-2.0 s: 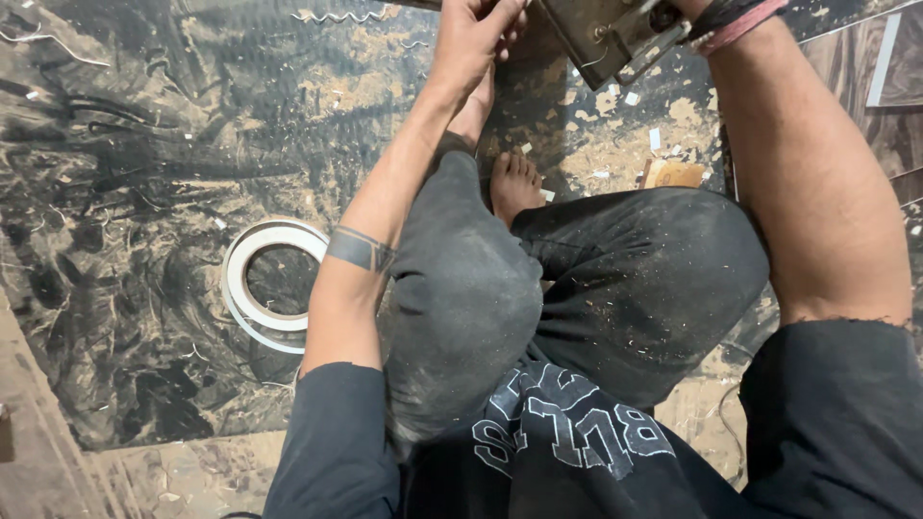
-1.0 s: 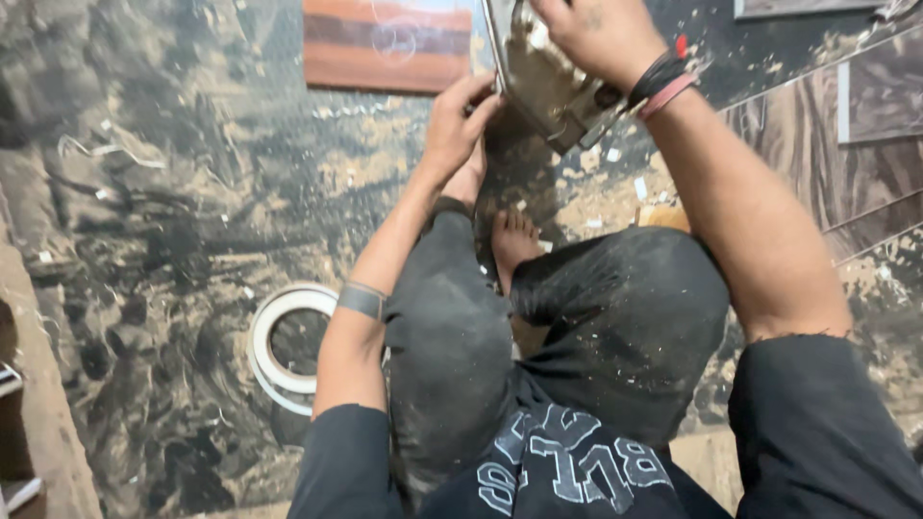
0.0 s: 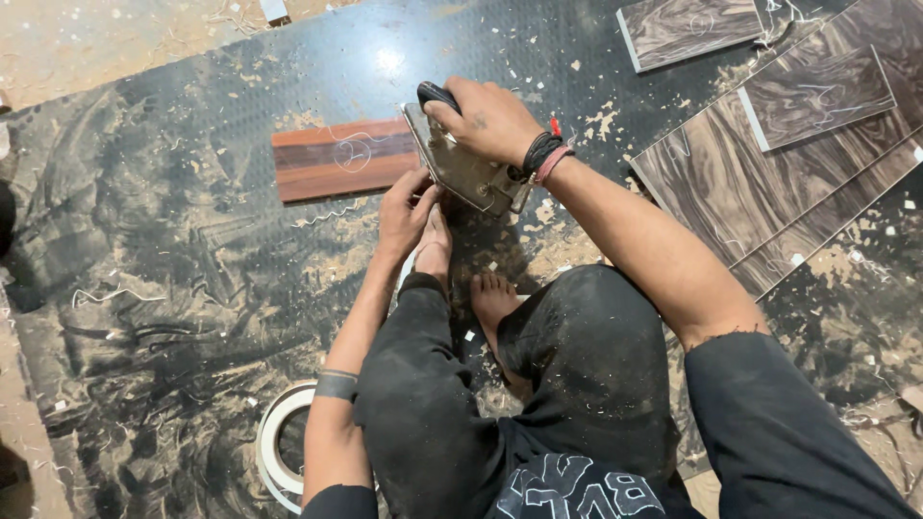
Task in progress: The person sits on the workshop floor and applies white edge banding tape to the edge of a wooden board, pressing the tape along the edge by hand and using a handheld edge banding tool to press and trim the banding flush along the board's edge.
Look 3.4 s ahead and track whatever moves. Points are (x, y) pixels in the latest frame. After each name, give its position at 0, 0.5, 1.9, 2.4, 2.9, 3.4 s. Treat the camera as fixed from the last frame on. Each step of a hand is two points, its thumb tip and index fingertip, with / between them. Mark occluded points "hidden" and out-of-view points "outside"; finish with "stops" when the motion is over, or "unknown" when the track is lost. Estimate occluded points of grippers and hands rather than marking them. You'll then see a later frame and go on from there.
metal clothes iron with black handle: (466, 150) (465, 151) (527, 124) (468, 152) (555, 122) (628, 259)
dark wooden board with white edge: (469, 213) (469, 215) (475, 181) (475, 201) (482, 178) (484, 176)
right hand: (432, 106)/(453, 105) (432, 105)/(455, 106) (524, 74)/(521, 73) (447, 102)/(451, 94) (566, 70)/(579, 82) (621, 238)/(626, 232)

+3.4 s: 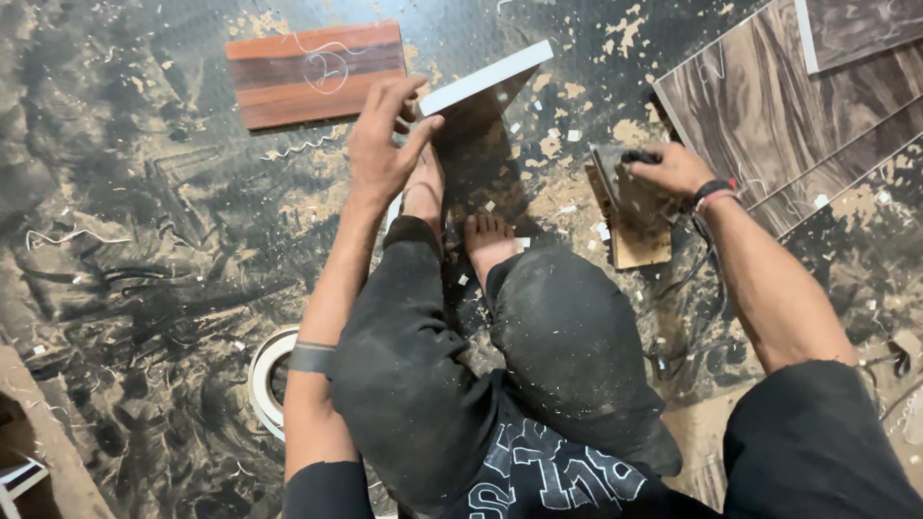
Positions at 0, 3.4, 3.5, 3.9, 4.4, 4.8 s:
metal clothes iron with black handle: (635, 195) (603, 204) stops
left hand: (435, 119)/(420, 83) (437, 107)/(433, 84) (435, 108)/(431, 83) (437, 110)/(432, 82) (440, 111)/(432, 87) (442, 117)/(437, 92)

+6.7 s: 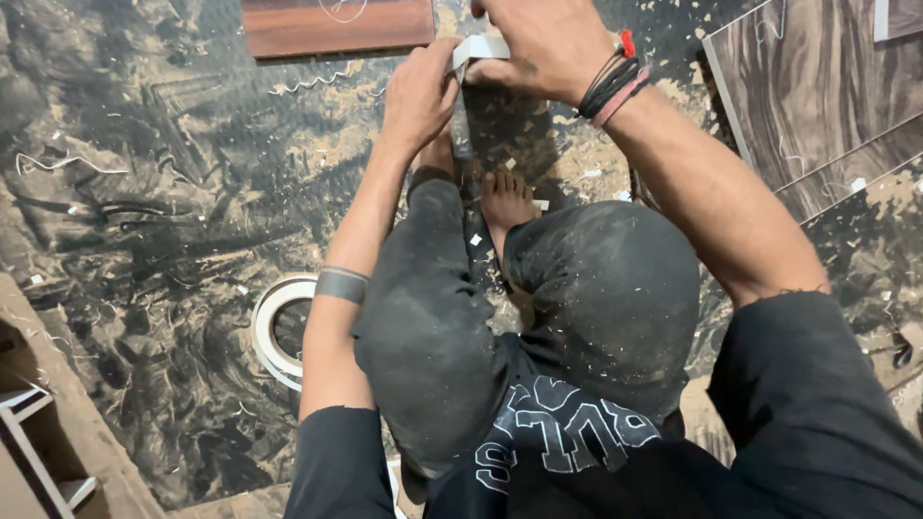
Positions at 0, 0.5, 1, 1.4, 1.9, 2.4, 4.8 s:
metal clothes iron with black handle: (645, 193) (645, 193) (645, 193) (645, 193) (645, 193) (664, 176) hidden
dark wooden board with white edge: (512, 92) (530, 65) (518, 97) (522, 92) (543, 88) (537, 87) (549, 83)
white edge banding tape: (286, 329) (354, 247) (270, 322) (275, 314) (285, 311) (285, 313) (283, 324)
left hand: (454, 78)/(457, 43) (428, 74)/(424, 71) (424, 94)/(421, 81) (461, 77)/(459, 53) (506, 89)/(507, 80) (504, 89)/(499, 75) (460, 96)/(452, 84)
right hand: (474, 68)/(485, 13) (631, 50)/(630, 29) (582, 90)/(586, 68) (578, 86)/(579, 71) (588, 84)/(608, 51) (675, 170)/(691, 169) unknown

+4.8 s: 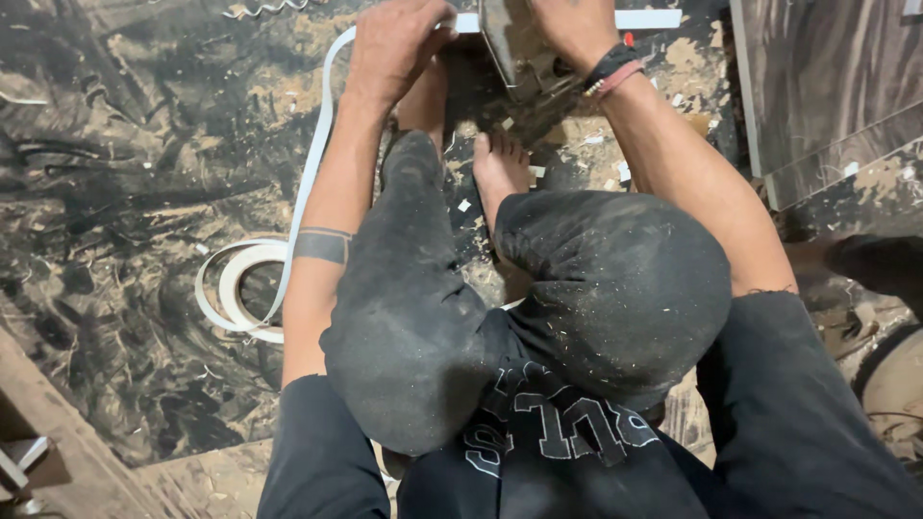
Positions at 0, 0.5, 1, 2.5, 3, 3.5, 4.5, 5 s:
metal clothes iron with black handle: hidden hidden (707, 35) (507, 67) (515, 68) (492, 50) (483, 30) (481, 27)
dark wooden board with white edge: (555, 29) (554, 28) (532, 32) hidden hidden (578, 31) (574, 26) (565, 29)

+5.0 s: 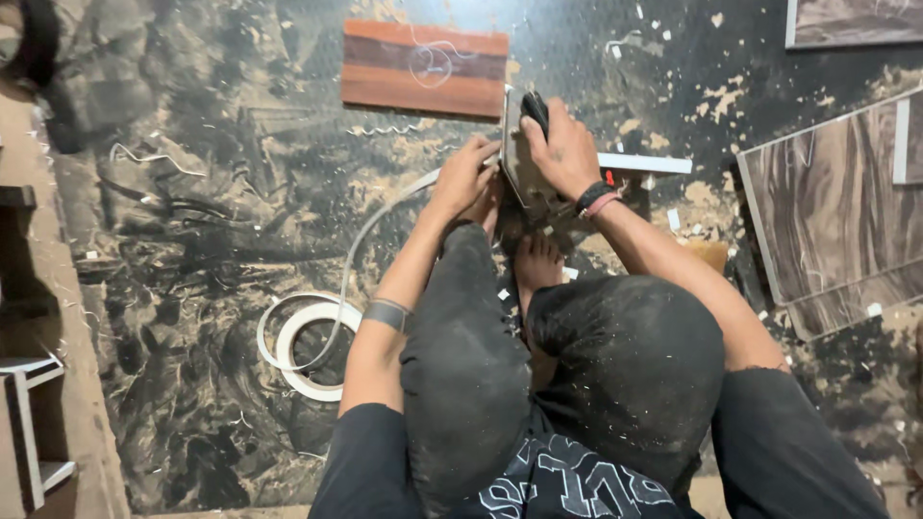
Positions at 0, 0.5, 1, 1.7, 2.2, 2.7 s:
metal clothes iron with black handle: (537, 159) (523, 149) (598, 157) (593, 159) (558, 173) (721, 207)
right hand: (527, 121)/(547, 118) (533, 123)/(549, 107) (610, 130)/(629, 132) (594, 134)/(600, 146) (571, 137)/(580, 148) (749, 176)/(746, 196)

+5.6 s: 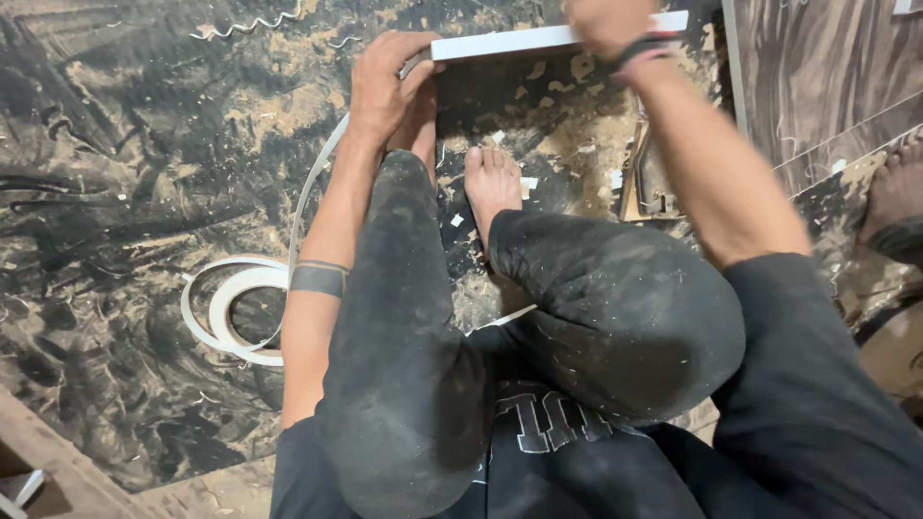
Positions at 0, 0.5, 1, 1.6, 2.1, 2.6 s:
dark wooden board with white edge: (548, 46) (547, 48) (559, 51) (528, 21) (506, 15) outside
left hand: (435, 65)/(436, 41) (434, 62)/(434, 40) (434, 66)/(434, 44) (498, 10)/outside (464, 20)/outside outside

